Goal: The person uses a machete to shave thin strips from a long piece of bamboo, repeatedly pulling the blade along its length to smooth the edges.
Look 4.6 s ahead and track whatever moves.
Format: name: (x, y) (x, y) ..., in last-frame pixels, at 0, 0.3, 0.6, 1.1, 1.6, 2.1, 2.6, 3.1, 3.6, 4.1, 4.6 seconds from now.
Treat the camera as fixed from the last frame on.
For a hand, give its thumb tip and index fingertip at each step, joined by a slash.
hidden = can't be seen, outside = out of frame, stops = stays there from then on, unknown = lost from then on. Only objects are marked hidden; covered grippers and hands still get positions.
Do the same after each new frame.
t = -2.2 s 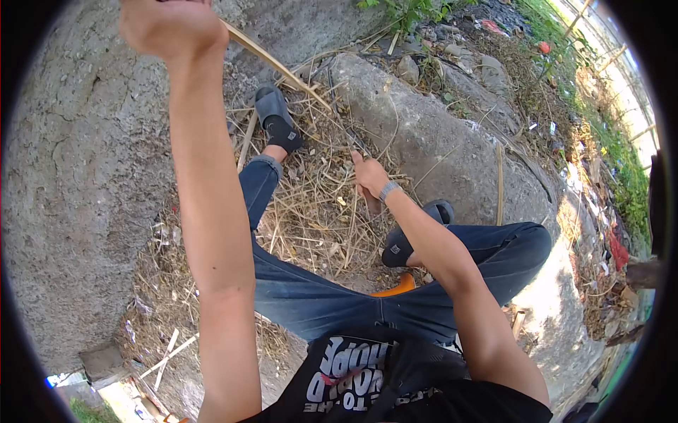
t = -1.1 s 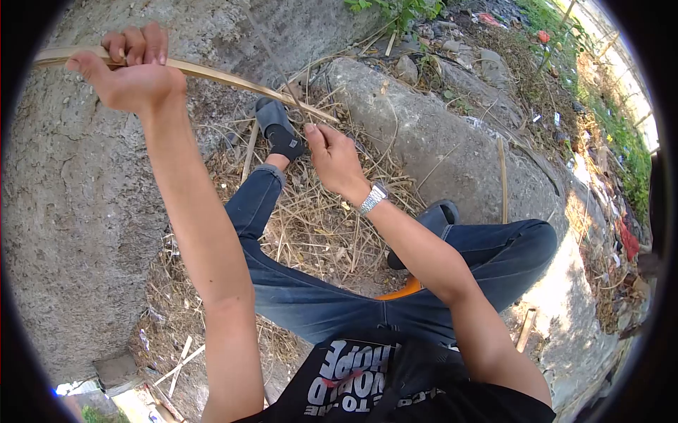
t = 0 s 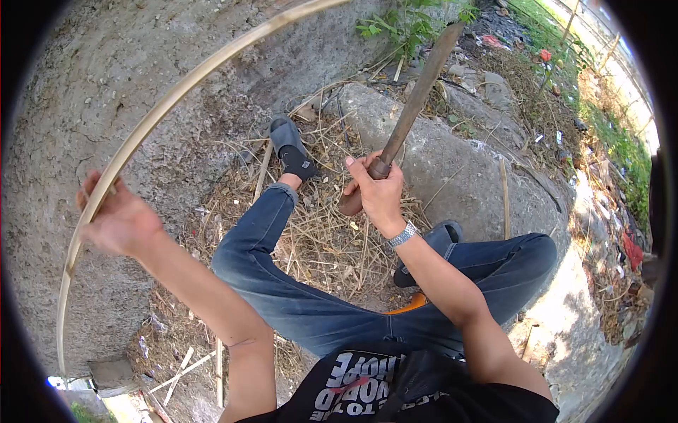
machete with wooden handle: (407, 118) (408, 91) (417, 101) (407, 92) (440, 55) (396, 75) (385, 77) (354, 81) (345, 133) (338, 131) (338, 129)
long bamboo strip: (132, 143) (216, 83) (205, 69) (260, 33) (339, 0) (327, 6) (243, 55) (235, 67) (308, 74) (284, 42) (261, 29)
left hand: (78, 231)/(85, 191) (196, 90)/(212, 64) (183, 72)/(199, 49) unknown
right hand: (351, 156)/(364, 162) (342, 133)/(358, 139) (354, 142)/(372, 143) (347, 146)/(368, 147) (330, 31)/(350, 31) (347, 106)/(355, 111) (348, 128)/(358, 135) (387, 126)/(375, 175) (380, 151)/(374, 195) (364, 156)/(369, 200) (363, 164)/(371, 207)

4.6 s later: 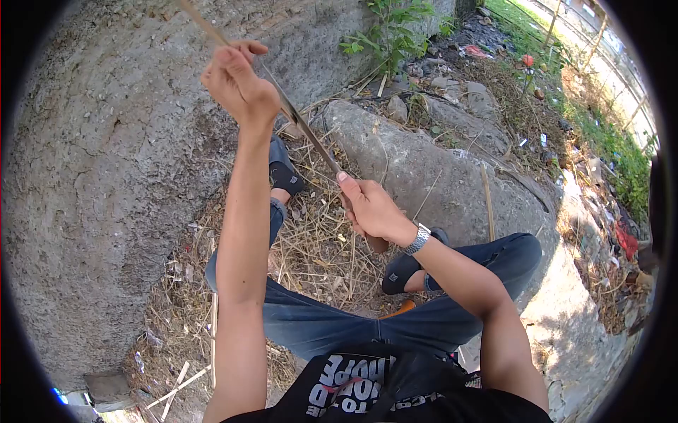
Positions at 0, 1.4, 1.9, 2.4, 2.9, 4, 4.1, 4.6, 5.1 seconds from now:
machete with wooden handle: (316, 143) (420, 100) (378, 86) (350, 127) (332, 154) (301, 136) (320, 102) (331, 117) (334, 139)
long bamboo strip: (246, 58) (222, 89) (212, 70) (205, 66) (196, 62) (174, 71) (163, 83) (177, 71) (197, 56)
left hand: (226, 46)/(245, 56) (83, 45)/(121, 60) unknown
right hand: (338, 174)/(349, 212) (421, 122)/(345, 134) (398, 112)/(369, 147) unknown

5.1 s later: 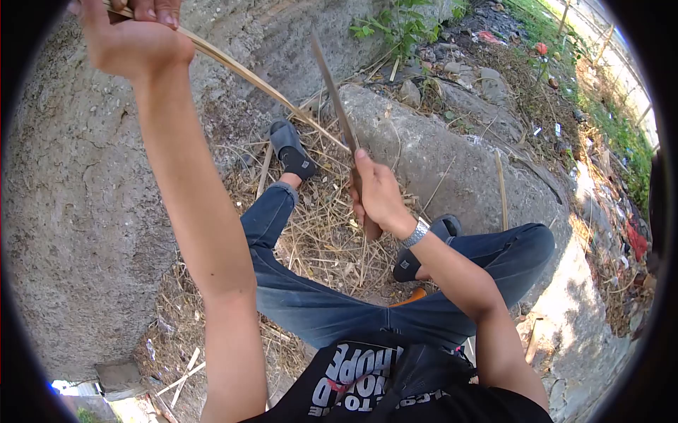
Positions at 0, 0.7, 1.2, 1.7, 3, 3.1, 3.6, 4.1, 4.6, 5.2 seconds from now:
machete with wooden handle: (343, 122) (345, 86) (319, 95) (327, 152) (298, 151) (303, 151) (292, 170) (360, 198) (365, 155) (445, 116)
long bamboo strip: (193, 40) (173, 67) (156, 86) (157, 79) (167, 148) (167, 164) (171, 172) (182, 137) (148, 162) (203, 101)
right hand: (359, 149)/(355, 186) (346, 125)/(337, 160) (336, 124)/(337, 161) (332, 160)/(337, 183) (310, 175)/(313, 193) (316, 178)/(318, 195) (313, 207)/(317, 220) (360, 208)/(367, 217) (375, 177)/(372, 197) (448, 140)/(429, 156)

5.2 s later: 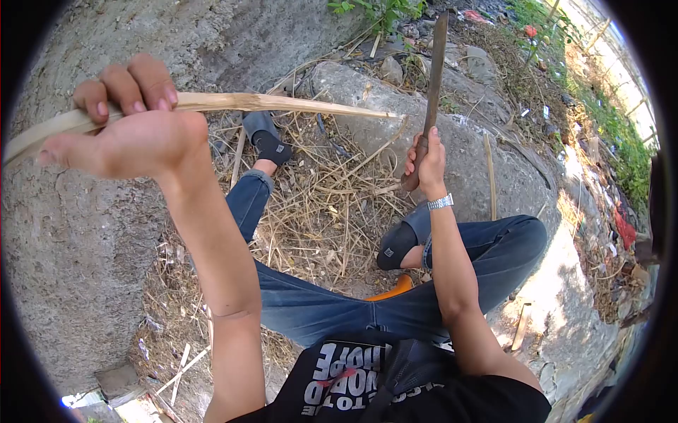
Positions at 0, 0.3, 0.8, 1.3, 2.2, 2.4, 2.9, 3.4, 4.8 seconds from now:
machete with wooden handle: (433, 97) (426, 100) (406, 102) (374, 121) (393, 108) (404, 111) (399, 109) (375, 109) (389, 130)
long bamboo strip: (132, 108) (159, 73) (173, 35) (169, 35) (155, 44) (155, 28) (184, 17) (183, 24) (266, 32)
left hand: (38, 166)/(104, 110) (48, 114)/(137, 63) (69, 62)/(143, 34) (75, 63)/(139, 33) (77, 32)/(107, 37) (72, 24)/(93, 34) (98, 14)/(143, 17) (90, 28)/(156, 12) outside
right hand: (437, 124)/(415, 141) (431, 127)/(413, 146) (413, 131)/(400, 150) (378, 135)/(378, 158) (400, 128)/(395, 154) (410, 131)/(401, 156) (406, 130)/(399, 155) (383, 123)/(382, 141) (393, 141)/(391, 153)

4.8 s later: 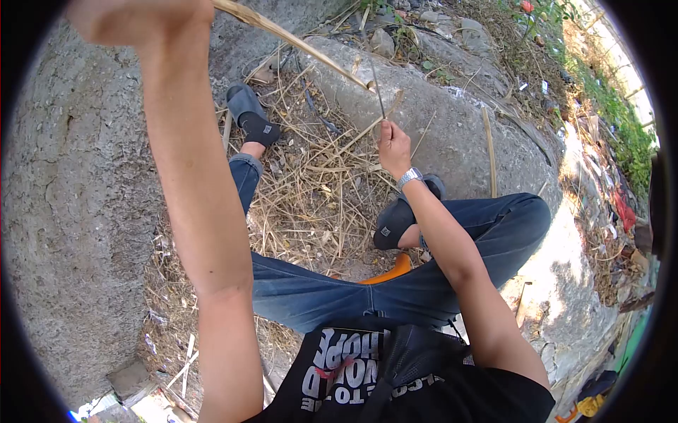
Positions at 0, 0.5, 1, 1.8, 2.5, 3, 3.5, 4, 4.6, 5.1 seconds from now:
machete with wooden handle: (380, 104) (372, 112) (379, 117) (397, 92) (322, 93) (298, 90) (246, 162) (242, 144) (227, 149) (229, 131)
long bamboo strip: (217, 4) (176, 5) (151, 8) (114, 98) (218, 249) (243, 259) (229, 264) (240, 263) (252, 275) (253, 281)
right hand: (385, 116)/(383, 128) (379, 131)/(381, 145) (385, 134)/(384, 148) (397, 117)/(386, 138) (297, 143)/(313, 135) (280, 155)/(295, 140) (283, 190)/(312, 175) (283, 164)/(311, 143) (265, 150)/(297, 135) (269, 150)/(298, 133)

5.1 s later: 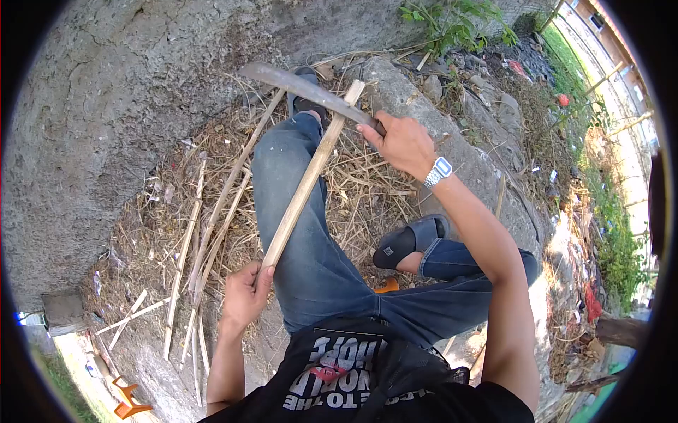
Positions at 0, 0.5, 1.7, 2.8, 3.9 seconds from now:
machete with wooden handle: (323, 98) (310, 123) (371, 87) (370, 100) (433, 102)
long bamboo strip: (275, 249) (276, 250) (303, 205) (304, 209) (320, 212)
left hand: (270, 265)/(266, 279) (273, 267)/(268, 280) (290, 243)/(274, 240) (262, 298)/(248, 155) (255, 303)/(255, 308)
right hand: (356, 131)/(380, 130) (361, 129)/(384, 131) (325, 155)/(352, 158) (324, 157)/(346, 162) (366, 138)/(387, 146)

